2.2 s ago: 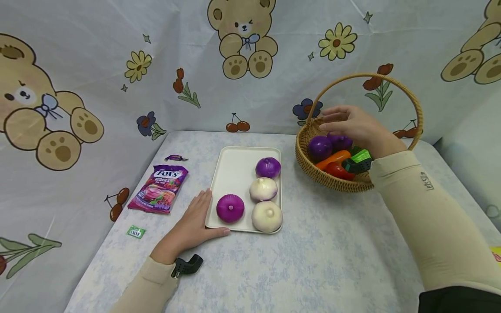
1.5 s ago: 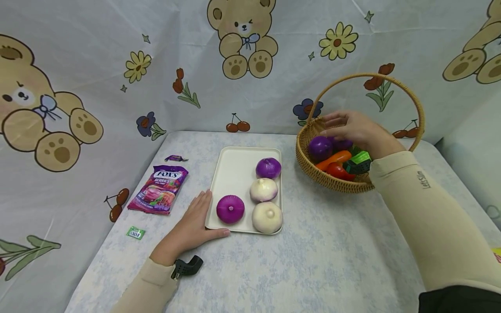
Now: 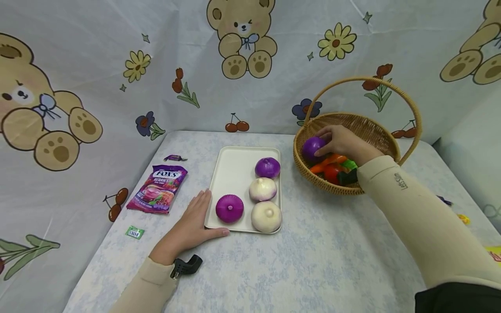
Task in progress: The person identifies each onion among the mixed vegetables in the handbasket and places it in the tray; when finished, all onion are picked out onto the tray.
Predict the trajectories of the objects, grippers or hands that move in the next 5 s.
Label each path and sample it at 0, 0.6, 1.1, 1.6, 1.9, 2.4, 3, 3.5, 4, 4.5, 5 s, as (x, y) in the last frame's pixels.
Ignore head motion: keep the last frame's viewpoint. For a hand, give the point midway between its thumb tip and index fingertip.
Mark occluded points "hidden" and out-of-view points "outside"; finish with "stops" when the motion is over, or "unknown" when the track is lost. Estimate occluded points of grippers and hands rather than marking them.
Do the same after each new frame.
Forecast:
purple onion: (315, 150) (314, 146) (314, 138) (308, 129) (288, 133) (253, 154) (236, 176) (235, 181) stops
right hand: (319, 145) (317, 141) (317, 132) (312, 122) (293, 127) (256, 148) (237, 170) (234, 177) (236, 176) (240, 169) (251, 150)

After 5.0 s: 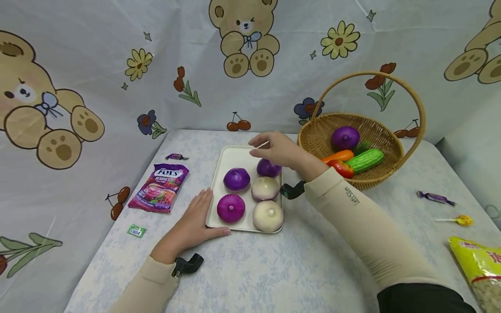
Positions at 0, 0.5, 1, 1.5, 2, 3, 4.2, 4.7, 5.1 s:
purple onion: (345, 138) (345, 138) (345, 138) (345, 138) (345, 138) (344, 139) (340, 131) (325, 125) (297, 129)
right hand: (253, 149) (301, 122) (345, 107) (349, 108) (344, 116) (346, 134) (339, 124) (325, 118) (297, 123)

